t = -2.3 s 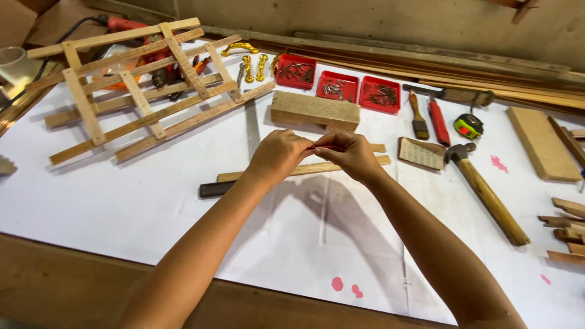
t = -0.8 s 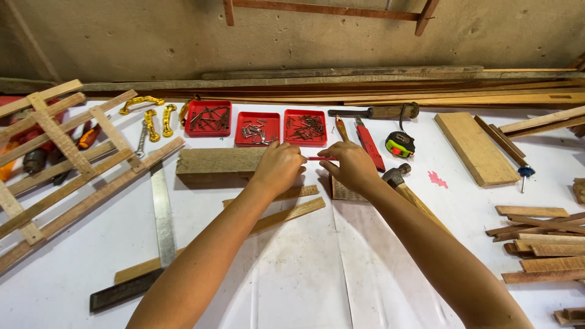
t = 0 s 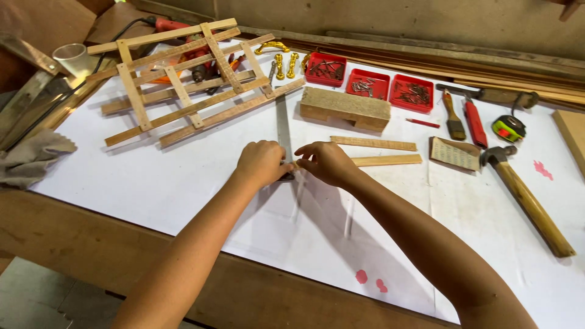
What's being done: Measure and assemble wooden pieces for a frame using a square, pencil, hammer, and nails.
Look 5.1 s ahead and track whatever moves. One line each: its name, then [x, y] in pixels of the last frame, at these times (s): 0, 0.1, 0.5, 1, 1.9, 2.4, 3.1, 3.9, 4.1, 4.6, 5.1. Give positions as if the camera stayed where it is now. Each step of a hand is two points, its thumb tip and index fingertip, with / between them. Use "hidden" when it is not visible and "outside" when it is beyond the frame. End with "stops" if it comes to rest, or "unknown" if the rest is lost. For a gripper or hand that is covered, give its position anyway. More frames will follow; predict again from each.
metal try square with black handle: [284, 139] [285, 135] [283, 131] [286, 130] [399, 138] [538, 133] outside outside outside [582, 129] [582, 129]
left hand: [293, 170]/[280, 163] [295, 185]/[277, 168] [285, 183]/[277, 172] [285, 182]/[277, 167] [410, 226]/[387, 208] [528, 230]/[514, 205] [577, 192]/[571, 184] [560, 178]/[559, 169] [563, 173]/[564, 166] [521, 181]/[513, 174] [404, 197]/[402, 191]
right hand: [300, 164]/[296, 155] [295, 162]/[292, 151] [287, 154]/[295, 138] [286, 153]/[293, 134] [404, 180]/[398, 170] [529, 197]/[521, 186] outside/[583, 175] [579, 173]/outside [575, 170]/[578, 158] [527, 180]/[523, 171] [412, 196]/[410, 186]

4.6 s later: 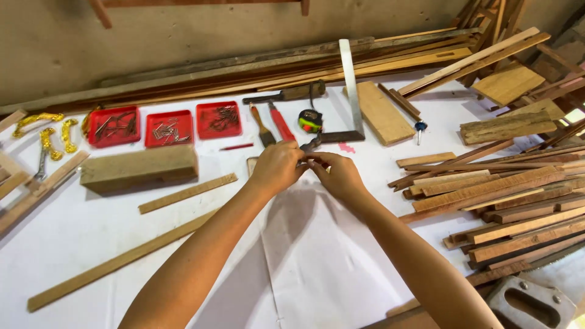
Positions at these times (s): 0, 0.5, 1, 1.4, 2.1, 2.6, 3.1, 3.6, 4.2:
long light wooden strip: [155, 244] [155, 244] [164, 242] [162, 242] [162, 242] [162, 242] [191, 236] [236, 229] [241, 223]
short brown wooden strip: [188, 193] [188, 193] [188, 193] [190, 192] [199, 217] [206, 246] [239, 244] [282, 254] [233, 269]
left hand: [308, 167]/[302, 162] [211, 238]/[209, 232] [170, 246]/[172, 239] [169, 210]/[168, 197] [166, 223]/[161, 208] [161, 243]/[151, 222] [184, 240]/[185, 226] [235, 233]/[235, 220] [170, 255]/[171, 244]
right hand: [311, 165]/[308, 156] [215, 236]/[212, 224] [195, 232]/[193, 226] [197, 202]/[191, 191] [207, 223]/[205, 214] [188, 247]/[175, 233] [206, 237]/[200, 228] [243, 242]/[245, 228] [191, 259]/[200, 236]

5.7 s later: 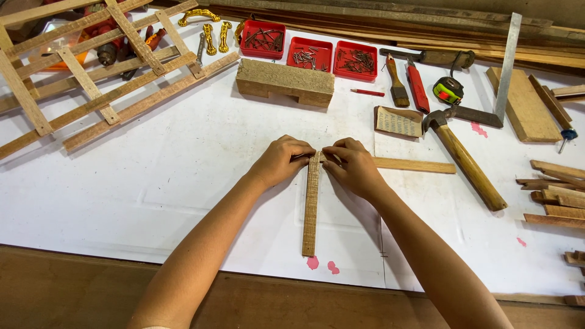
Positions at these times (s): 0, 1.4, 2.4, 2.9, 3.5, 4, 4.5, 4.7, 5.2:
long light wooden strip: [374, 163] [363, 117] [354, 106] [366, 126] [363, 119] stops
short brown wooden strip: [311, 204] [297, 168] [302, 162] [300, 175] [306, 169] [303, 170] [307, 169] [306, 168] [300, 164]
thick wooden block: [285, 82] [285, 82] [286, 96] [287, 116] stops
left hand: [312, 162]/[315, 153] [300, 111]/[301, 105] [301, 94]/[304, 89] [304, 113]/[307, 106] [303, 112]/[303, 106] stops
right hand: [323, 165]/[325, 151] [309, 109]/[307, 92] [315, 87]/[302, 79] [319, 117]/[312, 100] [315, 118]/[312, 107] [312, 117]/[310, 107] [312, 117]/[308, 104] [309, 118]/[307, 103] [311, 122]/[309, 105]

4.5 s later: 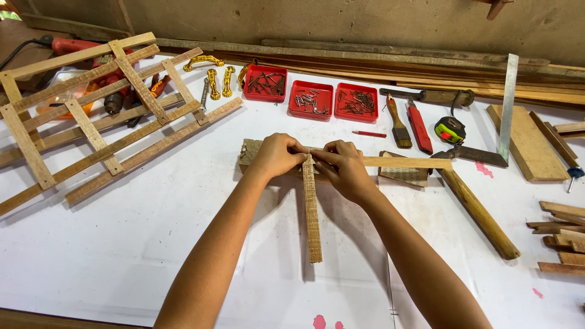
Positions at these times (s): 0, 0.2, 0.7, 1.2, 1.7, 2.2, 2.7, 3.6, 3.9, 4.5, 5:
long light wooden strip: [366, 161] [365, 161] [365, 159] [353, 160] [353, 162] [348, 166] stops
short brown wooden strip: [312, 208] [311, 207] [305, 205] [302, 205] [290, 209] stops
left hand: [306, 157]/[305, 152] [306, 157]/[305, 154] [306, 157]/[305, 153] [315, 177]/[314, 172] [352, 169]/[351, 164] [363, 94]/[362, 91] [348, 92]/[349, 90] [337, 97]/[341, 100] [338, 93]/[340, 95] [331, 94]/[338, 94] [332, 95]/[338, 96]
right hand: [316, 166]/[312, 153] [313, 167]/[310, 151] [316, 171]/[313, 154] [328, 182]/[324, 170] [361, 183]/[358, 170] [380, 98]/[376, 91] [372, 96]/[360, 87] [366, 104]/[360, 103] [365, 102]/[353, 90] [361, 101]/[353, 95] [368, 99]/[358, 92]

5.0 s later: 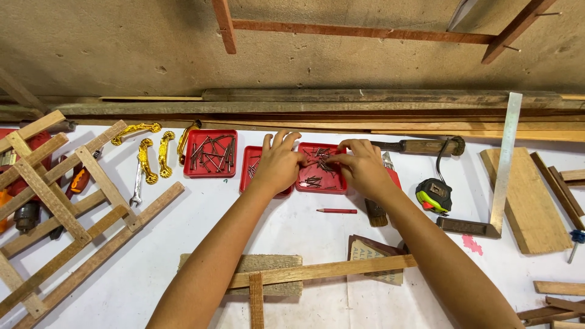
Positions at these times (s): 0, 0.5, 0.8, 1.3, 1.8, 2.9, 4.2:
left hand: [297, 165]/[305, 164] [307, 170]/[317, 155] [303, 164]/[305, 165] [302, 162]/[309, 165] [295, 161]/[300, 159] [325, 169]/[335, 165] [307, 164]/[310, 162]
right hand: [343, 168]/[330, 161] [336, 168]/[332, 152] [342, 167]/[336, 161] [340, 162]/[333, 157] [342, 163]/[332, 159] [348, 163]/[343, 160] [326, 161]/[329, 157]

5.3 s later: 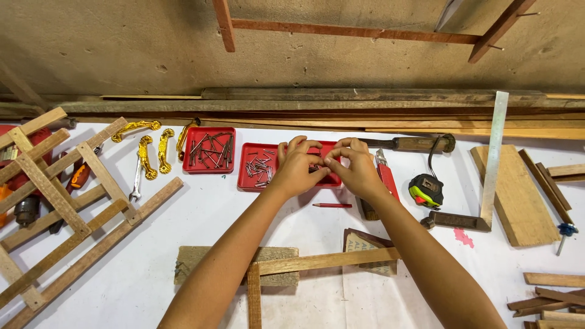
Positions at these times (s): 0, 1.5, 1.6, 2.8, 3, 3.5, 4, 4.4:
long light wooden strip: [314, 261] [314, 261] [314, 261] [327, 266] [327, 266] [326, 263] [327, 262] [323, 277]
short brown wooden strip: [254, 304] [276, 308] [276, 305] [277, 311] [280, 308] [283, 310] [281, 305] [272, 300]
left hand: [329, 174]/[325, 167] [243, 318]/[246, 308] [244, 307]/[247, 298] [251, 285]/[252, 278] [252, 306]/[252, 278] [252, 293]/[253, 274] [252, 293]/[251, 274] [257, 301]/[262, 282]
right hand: [327, 163]/[328, 159] [254, 320]/[256, 305] [256, 309]/[260, 295] [254, 304]/[256, 294] [252, 297]/[256, 288] [253, 302]/[253, 295] [254, 303]/[256, 293] [269, 313]/[267, 297]

